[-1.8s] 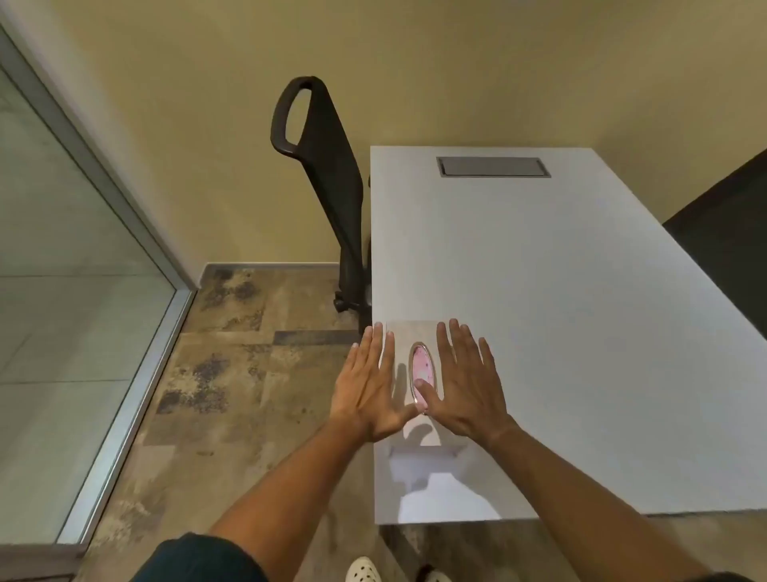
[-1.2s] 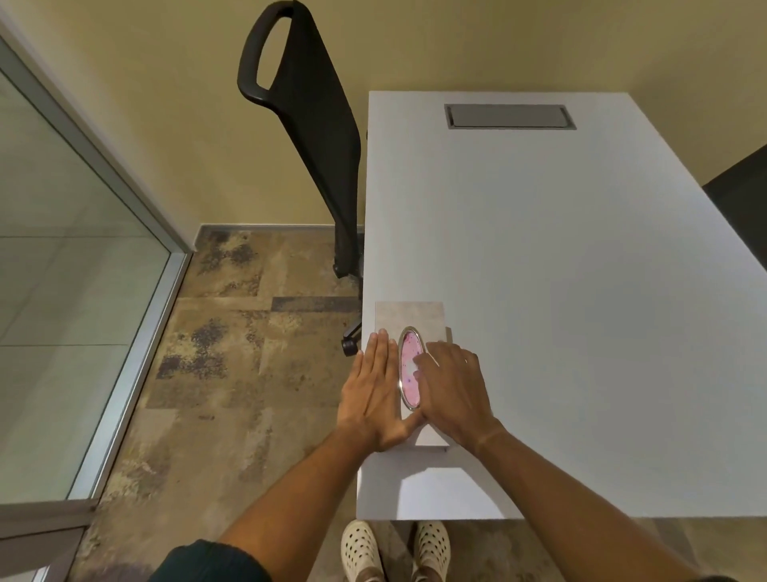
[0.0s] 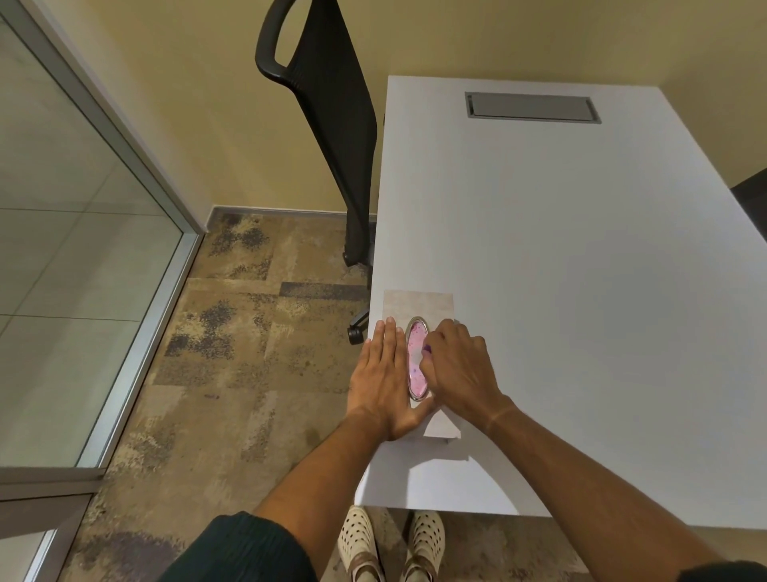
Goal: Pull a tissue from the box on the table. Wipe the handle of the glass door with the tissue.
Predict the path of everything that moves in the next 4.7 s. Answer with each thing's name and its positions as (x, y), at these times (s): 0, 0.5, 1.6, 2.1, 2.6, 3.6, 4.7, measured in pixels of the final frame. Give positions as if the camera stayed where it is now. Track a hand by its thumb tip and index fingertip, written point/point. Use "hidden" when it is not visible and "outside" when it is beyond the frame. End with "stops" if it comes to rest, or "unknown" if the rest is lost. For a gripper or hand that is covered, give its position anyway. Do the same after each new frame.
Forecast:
white paper tissue: (422, 353) (425, 341) (428, 357) (424, 340) (376, 281) outside hidden
left hand: (444, 390)/(401, 326) (443, 393)/(403, 326) (443, 394)/(398, 327) (433, 386)/(384, 315) (362, 332)/(301, 261) outside unknown
right hand: (421, 347)/(427, 336) (433, 317)/(440, 314) (429, 352)/(434, 339) (437, 373)/(433, 331) (390, 313)/(382, 268) outside unknown

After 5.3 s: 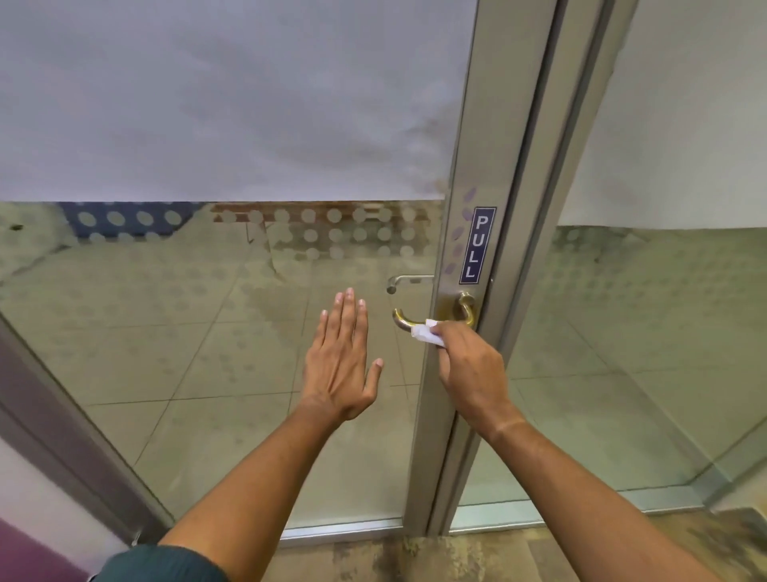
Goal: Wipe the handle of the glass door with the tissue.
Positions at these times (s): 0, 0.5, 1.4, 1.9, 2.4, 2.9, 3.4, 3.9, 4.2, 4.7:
white paper tissue: (428, 332) (389, 316) (410, 326) (408, 320) (421, 324) (439, 317) (461, 308) (463, 315) (461, 339) (481, 339)
left hand: (379, 352)/(354, 295) (366, 319)/(362, 268) (387, 265)/(375, 217) (397, 259)/(379, 210) (403, 261)/(381, 216) stops
right hand: (444, 343)/(434, 331) (392, 328)/(395, 309) (407, 338)/(406, 320) (416, 347)/(416, 313) (439, 351)/(429, 316) (443, 360)/(430, 319) (469, 336)/(455, 313) (465, 333)/(462, 304) (463, 327)/(470, 309) (492, 333)/(491, 317)

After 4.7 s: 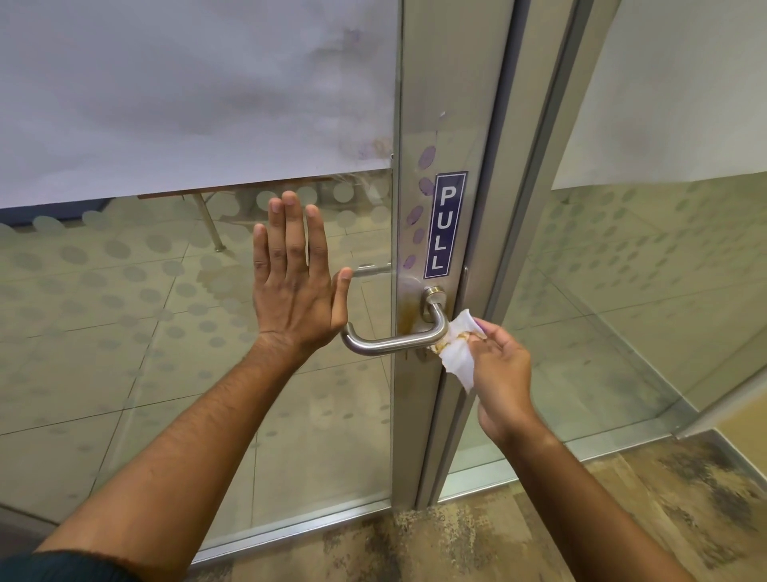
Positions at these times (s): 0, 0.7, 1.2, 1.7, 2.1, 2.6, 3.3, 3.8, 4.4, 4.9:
white paper tissue: (458, 347) (428, 295) (426, 296) (422, 301) (440, 307) (440, 340) (441, 349) (420, 313) (442, 363) (453, 291)
right hand: (471, 337)/(469, 317) (430, 308)/(426, 292) (427, 312)/(427, 294) (422, 318)/(423, 296) (434, 295)/(437, 291) (441, 314)/(446, 312) (454, 317)/(452, 310) (426, 305)/(421, 298) (457, 343)/(449, 323) (453, 312)/(459, 290)

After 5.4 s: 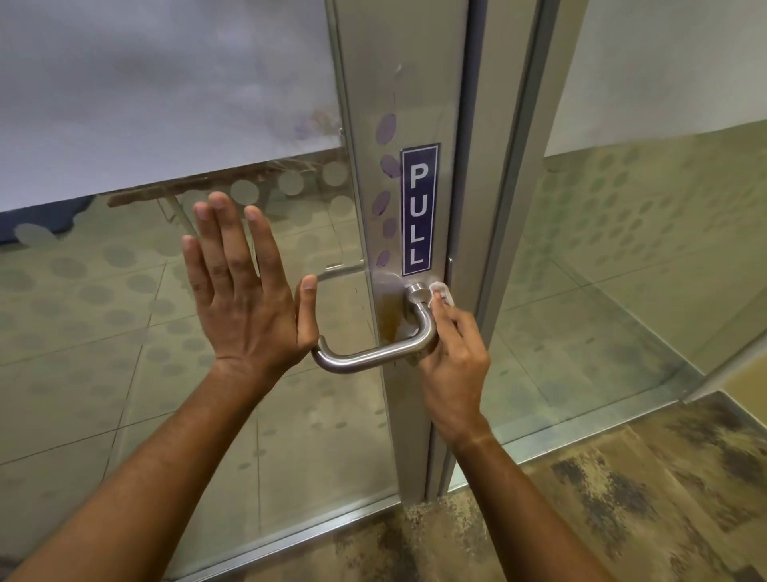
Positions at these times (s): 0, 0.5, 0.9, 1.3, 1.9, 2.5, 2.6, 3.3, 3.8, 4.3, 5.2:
white paper tissue: (441, 294) (437, 314) (437, 358) (435, 345) (431, 324) (414, 334) (409, 333) (394, 375) (389, 375) (369, 357) hidden
left hand: (304, 261)/(233, 201) (308, 262)/(237, 203) (306, 261)/(237, 201) (306, 261)/(236, 199) (308, 261)/(238, 201) (305, 261)/(235, 201) (305, 262)/(235, 201) (305, 262)/(232, 205) (300, 295)/(251, 245) stops
right hand: (423, 324)/(439, 292) (423, 336)/(434, 310) (453, 352)/(440, 340) (441, 337)/(436, 326) (404, 357)/(422, 320) (422, 364)/(418, 329) (425, 358)/(418, 336) (399, 391)/(403, 370) (366, 391)/(397, 361) (345, 390)/(388, 348) (334, 377)/(386, 332)

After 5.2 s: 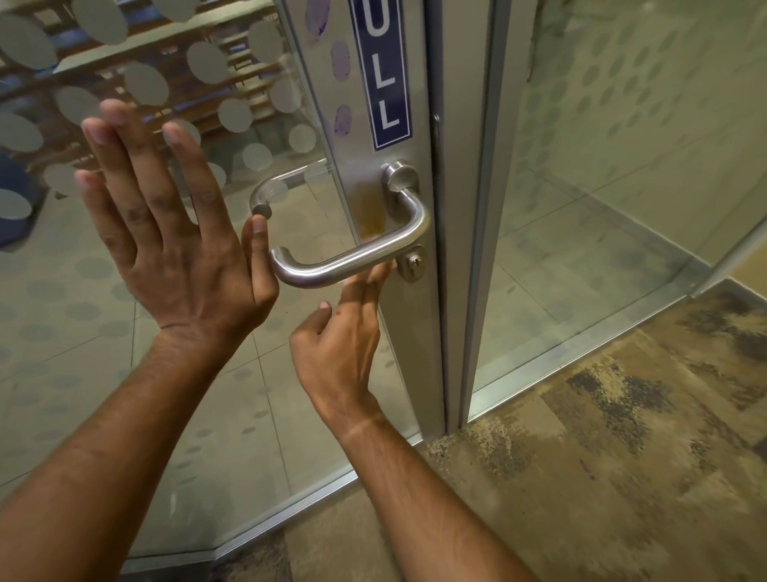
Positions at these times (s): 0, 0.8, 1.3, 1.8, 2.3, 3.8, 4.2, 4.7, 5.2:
white paper tissue: hidden (366, 250) (359, 248) (349, 238) (345, 229) (416, 205) (366, 213) (348, 209) (360, 219)
left hand: (249, 203)/(151, 137) (250, 210)/(163, 121) stops
right hand: (318, 309)/(370, 241) (327, 300)/(370, 229) (366, 292)/(361, 235) (355, 275)/(353, 212) (344, 270)/(353, 199) (436, 203)/(426, 171) (380, 220)/(373, 204) (344, 208)/(345, 208) (352, 226)/(353, 202)

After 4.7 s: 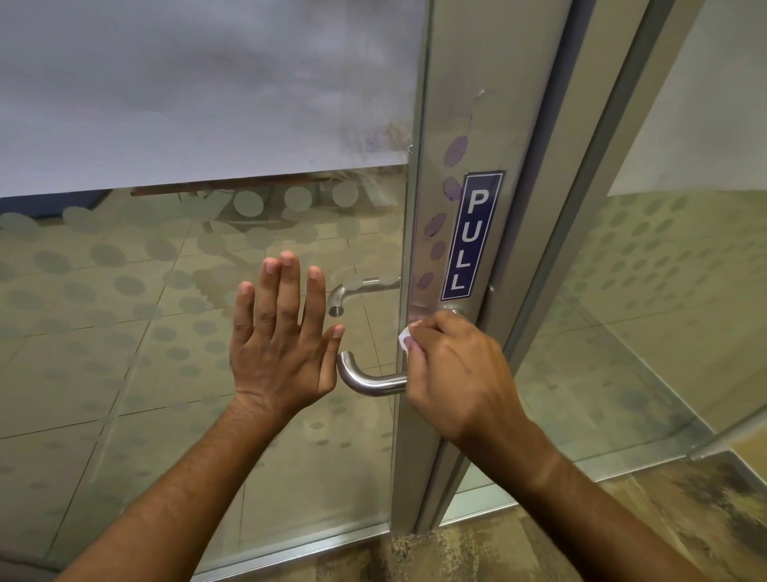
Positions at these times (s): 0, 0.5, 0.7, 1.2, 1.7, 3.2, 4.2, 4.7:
white paper tissue: (407, 337) (412, 342) (412, 342) (444, 331) (489, 358) (435, 375) (404, 325) (405, 346)
left hand: (335, 319)/(309, 260) (337, 319)/(309, 261) (337, 319)/(308, 260) (337, 319)/(309, 260) (334, 313)/(305, 249) (333, 300)/(303, 235) stops
right hand: (406, 339)/(404, 333) (405, 347)/(409, 325) (407, 340)/(410, 325) (476, 320)/(468, 295) (484, 359)/(478, 340) (438, 379)/(448, 360) (371, 381)/(410, 326) (383, 390)/(417, 341)

